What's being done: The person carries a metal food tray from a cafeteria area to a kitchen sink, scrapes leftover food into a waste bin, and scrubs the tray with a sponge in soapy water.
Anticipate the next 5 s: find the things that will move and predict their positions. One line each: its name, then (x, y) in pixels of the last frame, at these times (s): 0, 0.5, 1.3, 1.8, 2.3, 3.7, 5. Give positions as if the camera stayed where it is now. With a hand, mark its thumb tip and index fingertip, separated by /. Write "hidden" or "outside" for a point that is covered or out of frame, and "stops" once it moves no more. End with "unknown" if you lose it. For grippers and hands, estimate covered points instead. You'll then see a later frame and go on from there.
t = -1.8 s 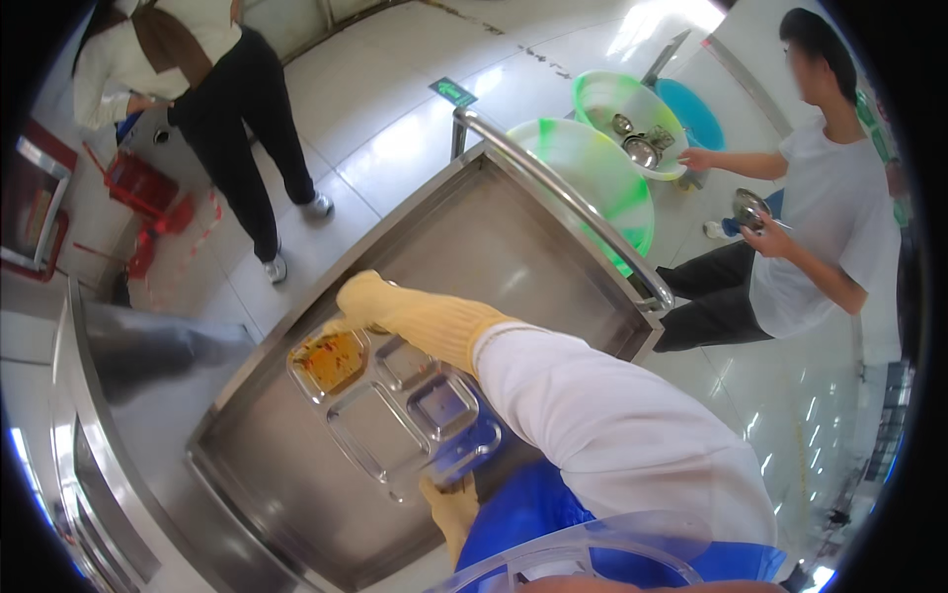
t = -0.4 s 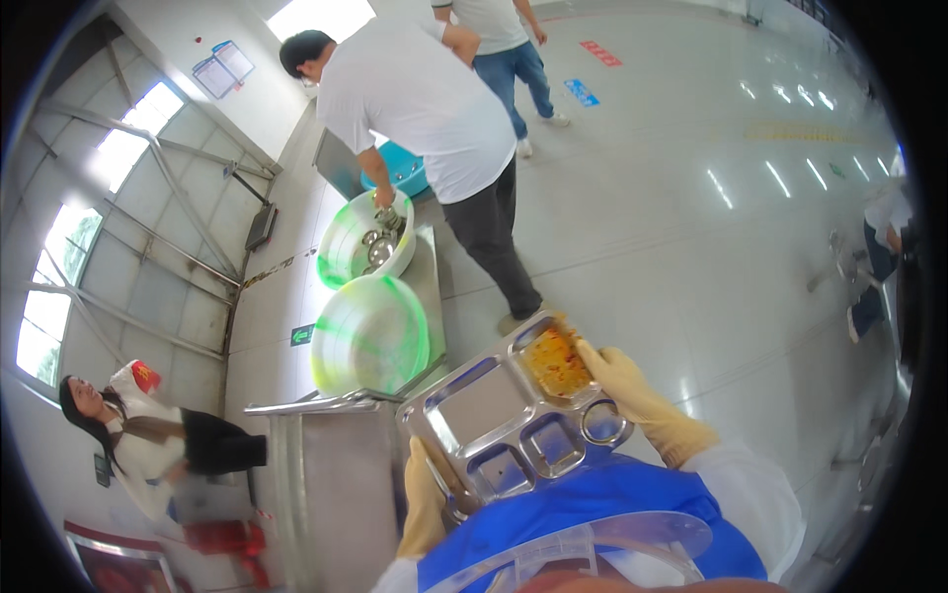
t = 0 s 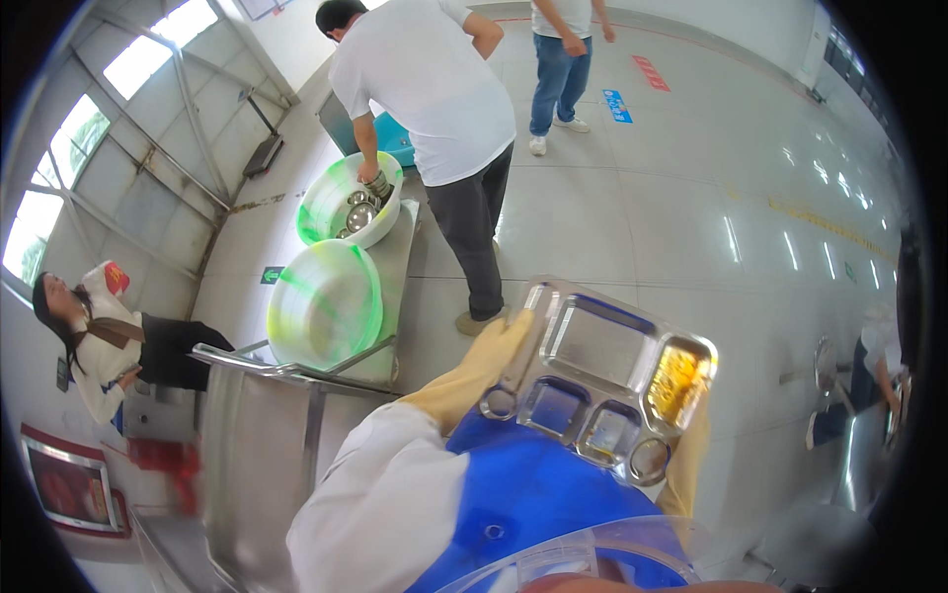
metal compartment food tray: (600, 380) (693, 345) (680, 359) (671, 384) (666, 377) (683, 355) (812, 255)
left hand: (528, 315)/(518, 327) (671, 263)/(655, 282) (639, 275)/(625, 291) (641, 297)/(637, 310) (635, 288)/(633, 301) (677, 263)/(670, 278) (788, 196)/(782, 210)
right hand: (708, 400)/(690, 393) (764, 413)/(751, 409) (749, 407)/(729, 407) (720, 445)/(699, 444) (717, 442)/(691, 439) (727, 423)/(700, 422) (839, 288)/(824, 294)

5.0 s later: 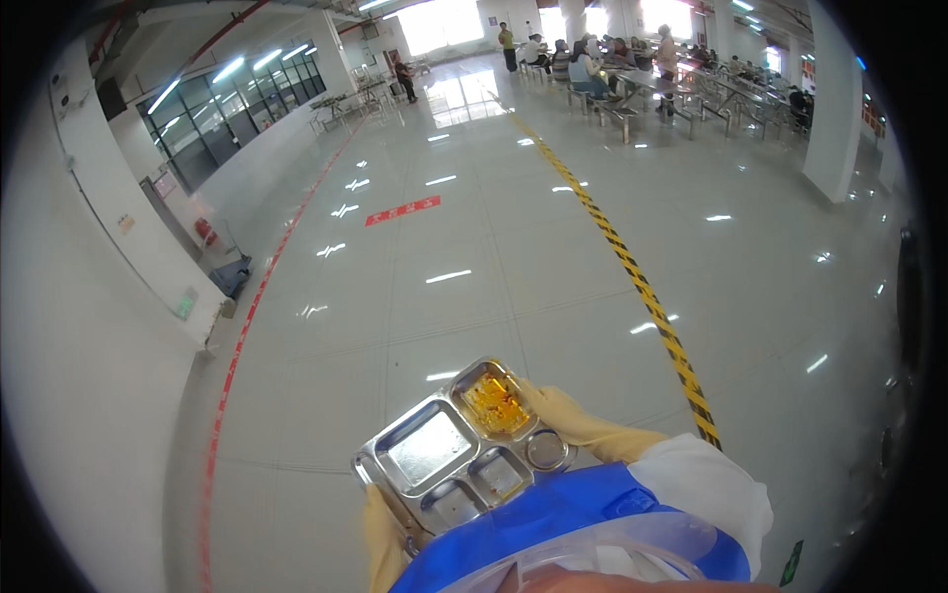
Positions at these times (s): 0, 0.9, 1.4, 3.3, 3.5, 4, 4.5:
metal compartment food tray: (464, 451) (361, 308) (348, 262) (261, 199) (241, 202) (231, 209) (197, 229)
left hand: (364, 489)/(388, 495) (305, 338)/(321, 359) (297, 279)/(309, 293) (237, 212)/(242, 220) (221, 219)/(227, 226) (213, 221)/(219, 227) (184, 241)/(189, 247)
right hand: (522, 387)/(523, 410) (399, 251)/(404, 273) (391, 222)/(392, 242) (275, 179)/(278, 188) (252, 181)/(258, 189) (243, 191)/(246, 198) (203, 212)/(208, 218)

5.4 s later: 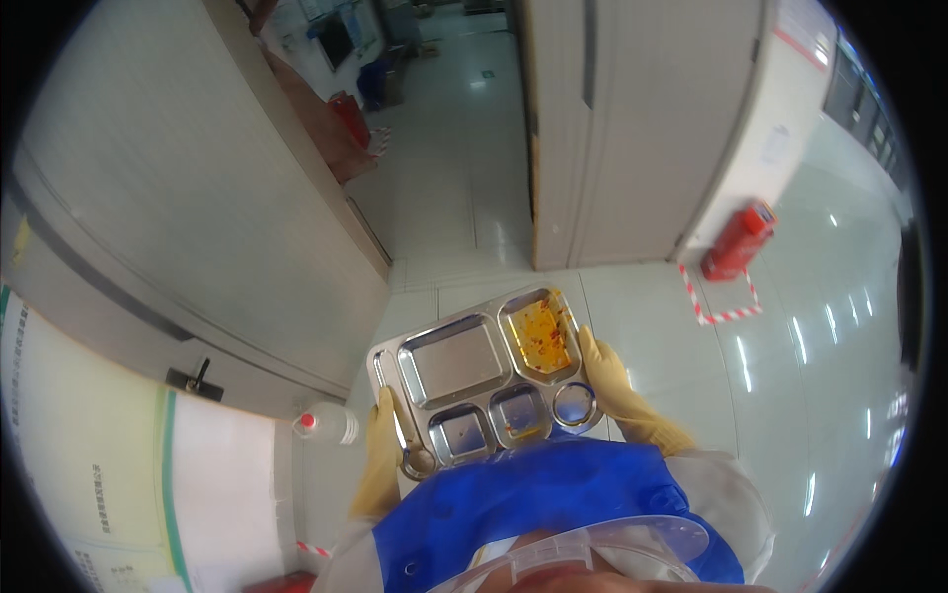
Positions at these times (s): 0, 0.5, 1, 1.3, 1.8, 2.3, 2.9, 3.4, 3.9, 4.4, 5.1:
metal compartment food tray: (483, 382) (432, 330) (405, 375) (395, 367) (410, 382) (473, 383) (406, 401) (417, 384) (456, 339) (483, 226) (529, 135)
left hand: (382, 391)/(395, 402) (347, 337)/(360, 352) (335, 394)/(355, 399) (324, 369)/(343, 379) (352, 384)/(370, 382) (397, 358)/(408, 367) (346, 384)/(358, 389) (352, 357)/(363, 362) (385, 314)/(391, 328) (418, 209)/(424, 227) (489, 120)/(490, 134)
right hand: (583, 331)/(581, 353) (517, 284)/(520, 311) (457, 324)/(461, 346) (456, 333)/(456, 365) (475, 351)/(478, 366) (556, 392)/(548, 396) (467, 409)/(463, 407) (481, 402)/(483, 405) (546, 354)/(537, 367) (554, 231)/(547, 248) (574, 139)/(568, 154)

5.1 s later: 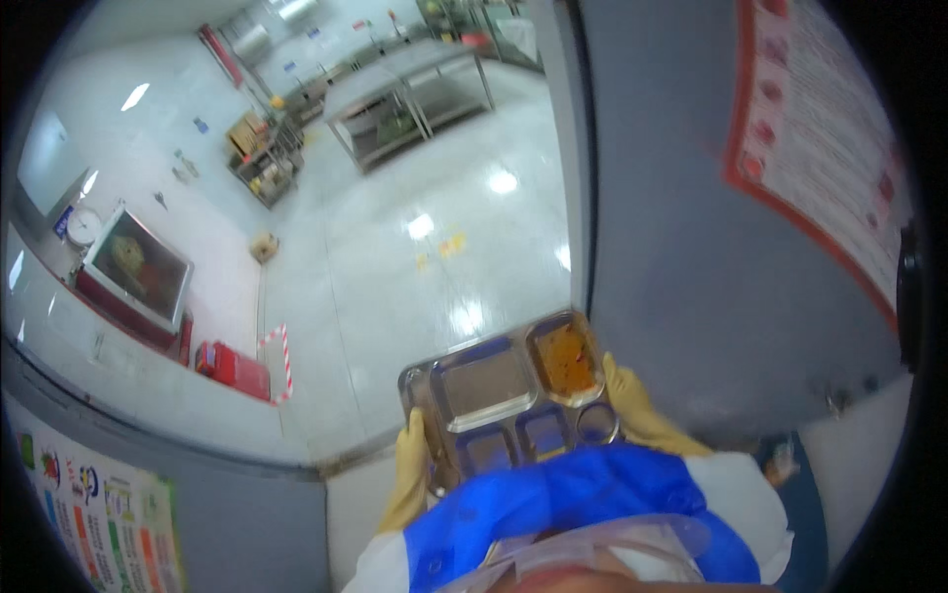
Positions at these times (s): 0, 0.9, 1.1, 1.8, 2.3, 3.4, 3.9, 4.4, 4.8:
metal compartment food tray: (510, 400) (459, 155) (460, 119) (485, 99) (494, 36) outside outside (615, 0) outside
left hand: (413, 409)/(432, 426) (397, 166)/(405, 184) (399, 139)/(411, 152) (434, 96)/(435, 114) (446, 42)/(448, 51) outside outside outside/(593, 2) outside
right hand: (607, 363)/(600, 386) (515, 129)/(514, 155) (505, 84)/(507, 108) (537, 83)/(535, 113) (540, 14)/(539, 37) outside/(647, 4) outside/(680, 5) outside/(638, 10) outside

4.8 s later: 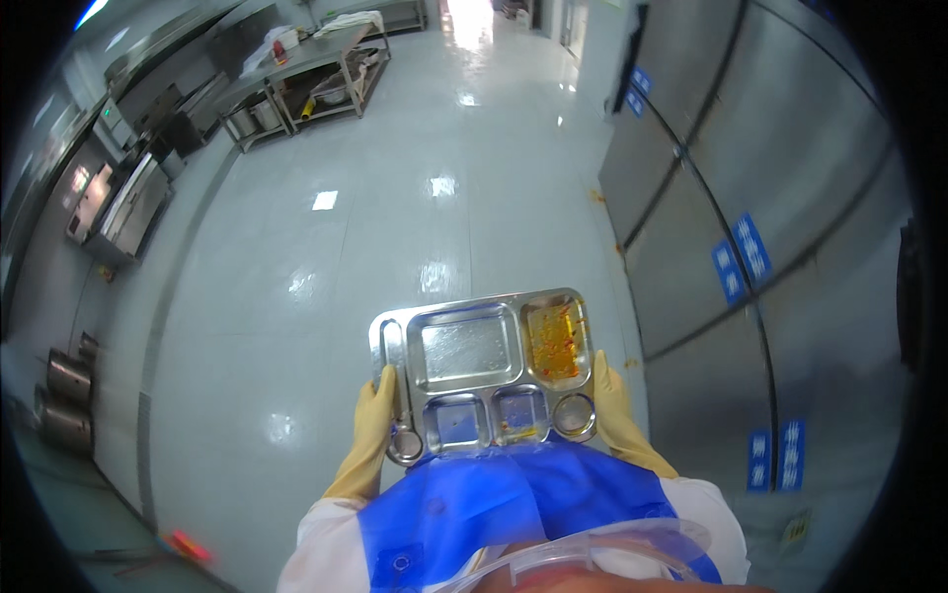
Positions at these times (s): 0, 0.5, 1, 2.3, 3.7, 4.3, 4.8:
metal compartment food tray: (483, 377) (497, 328) (480, 162) (509, 43) (534, 7) (527, 1) (526, 1)
left hand: (387, 369)/(394, 388) (408, 298)/(402, 323) (412, 159)/(409, 184) (476, 40)/(476, 49) (511, 2)/(512, 8) stops
right hand: (602, 355)/(581, 373) (618, 343)/(594, 360) (564, 150)/(557, 176) (544, 43)/(543, 54) (553, 5)/(551, 12) outside/(544, 6) outside/(544, 4)

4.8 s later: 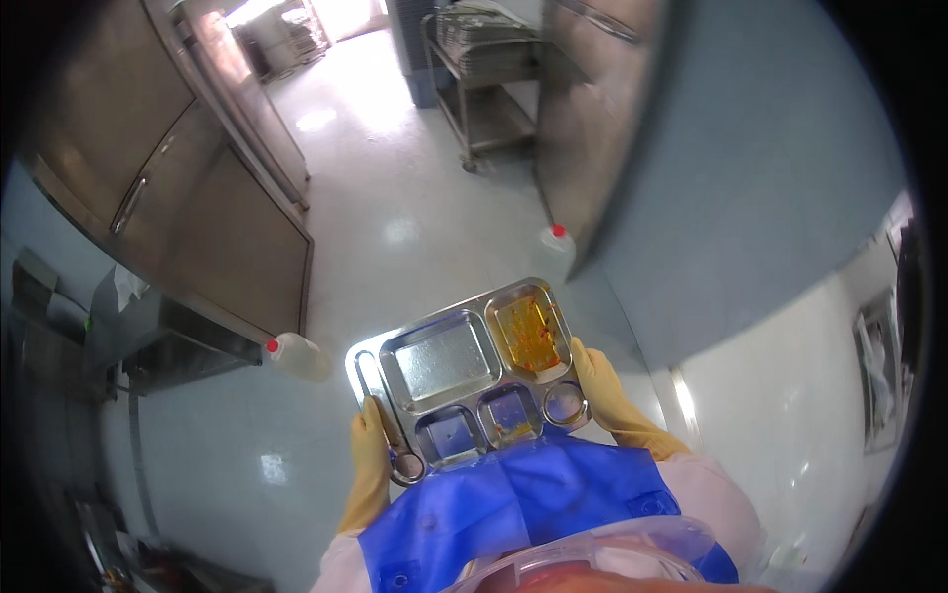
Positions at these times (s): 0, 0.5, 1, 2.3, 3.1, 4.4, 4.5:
metal compartment food tray: (467, 380) (426, 227) (344, 147) (292, 68) (243, 73) (187, 99) (184, 101)
left hand: (367, 400)/(385, 419) (344, 237)/(356, 262) (291, 178)/(303, 199) (262, 82)/(265, 93) (224, 84)/(228, 91) (175, 113)/(179, 115) (173, 116)/(177, 117)
right hand: (574, 343)/(571, 373) (515, 204)/(518, 235) (391, 107)/(401, 126) (317, 46)/(320, 55) (263, 55)/(266, 61) (195, 84)/(198, 89) (191, 86)/(194, 91)

